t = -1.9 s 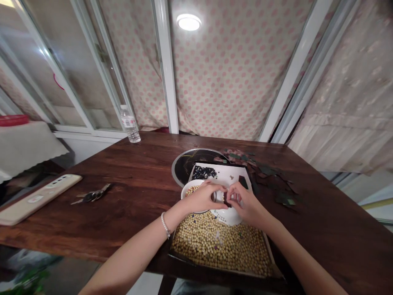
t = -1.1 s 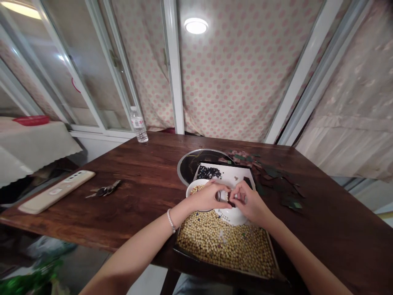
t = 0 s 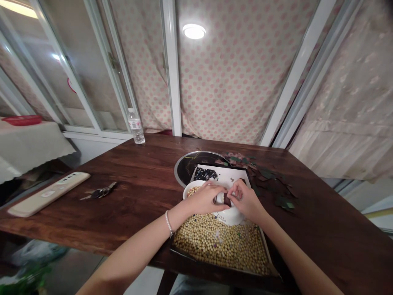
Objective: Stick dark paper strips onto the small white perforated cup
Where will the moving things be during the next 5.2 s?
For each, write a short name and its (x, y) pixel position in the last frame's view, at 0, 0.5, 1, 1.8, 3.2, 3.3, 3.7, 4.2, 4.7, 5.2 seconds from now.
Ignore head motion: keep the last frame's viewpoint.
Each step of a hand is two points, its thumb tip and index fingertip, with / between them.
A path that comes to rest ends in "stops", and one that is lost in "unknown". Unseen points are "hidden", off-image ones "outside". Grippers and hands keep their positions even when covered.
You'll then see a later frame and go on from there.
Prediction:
left hand: (228, 211)/(230, 197) (230, 210)/(230, 197) (230, 209)/(229, 197) (230, 210)/(228, 198) (230, 211)/(229, 196) (229, 211)/(229, 195) (229, 211)/(229, 198) (228, 210)/(228, 197) (228, 210)/(224, 201) (228, 211)/(226, 199)
right hand: (231, 197)/(234, 195) (233, 197)/(233, 196) (231, 200)/(232, 200) (231, 196)/(229, 195) (234, 198)/(233, 197) (233, 198)/(235, 197) (232, 198)/(235, 198) (230, 199)/(232, 199) (222, 193)/(226, 194) (225, 197)/(225, 197)

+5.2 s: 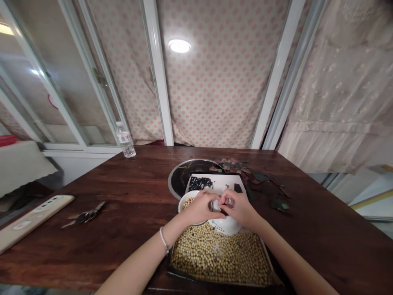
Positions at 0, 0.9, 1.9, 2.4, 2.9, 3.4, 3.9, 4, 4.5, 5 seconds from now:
right hand: (222, 205)/(222, 206) (228, 209)/(227, 210) (229, 203)/(229, 205) (229, 210)/(228, 210) (229, 204)/(230, 204) (231, 210)/(231, 211) (230, 203)/(227, 201) (230, 204)/(227, 202) (230, 205)/(228, 204) (231, 209)/(230, 212)

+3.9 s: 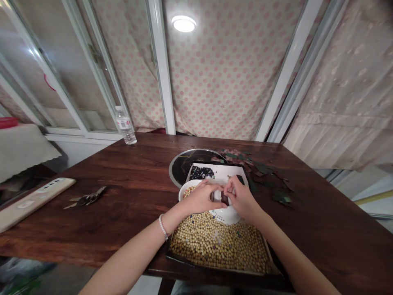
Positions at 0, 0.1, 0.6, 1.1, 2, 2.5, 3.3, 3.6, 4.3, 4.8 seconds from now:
right hand: (231, 194)/(228, 191) (231, 194)/(228, 192) (231, 195)/(229, 194) (231, 199)/(231, 203) (231, 198)/(228, 199) (232, 193)/(229, 193) (234, 193)/(229, 194) (232, 196)/(229, 195) (230, 194)/(227, 196) (225, 193)/(223, 192)

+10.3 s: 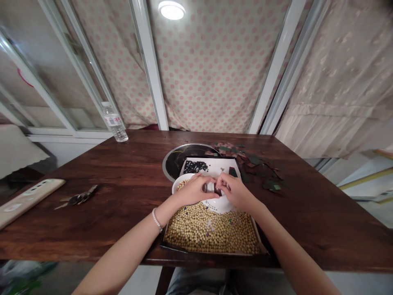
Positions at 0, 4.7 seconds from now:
right hand: (223, 187)/(220, 189) (252, 218)/(223, 208)

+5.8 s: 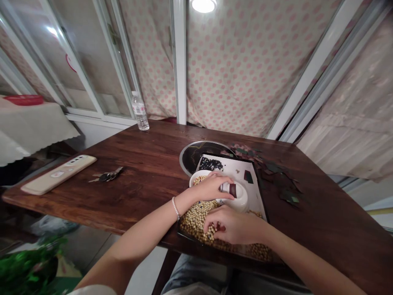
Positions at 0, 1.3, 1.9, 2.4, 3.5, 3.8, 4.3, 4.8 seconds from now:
right hand: (217, 236)/(204, 237) (241, 190)/(234, 184) (241, 189)/(234, 185) (241, 189)/(233, 187) (237, 186)/(241, 180) (238, 184)/(241, 179) (238, 189)/(239, 182) (230, 182)/(237, 180)

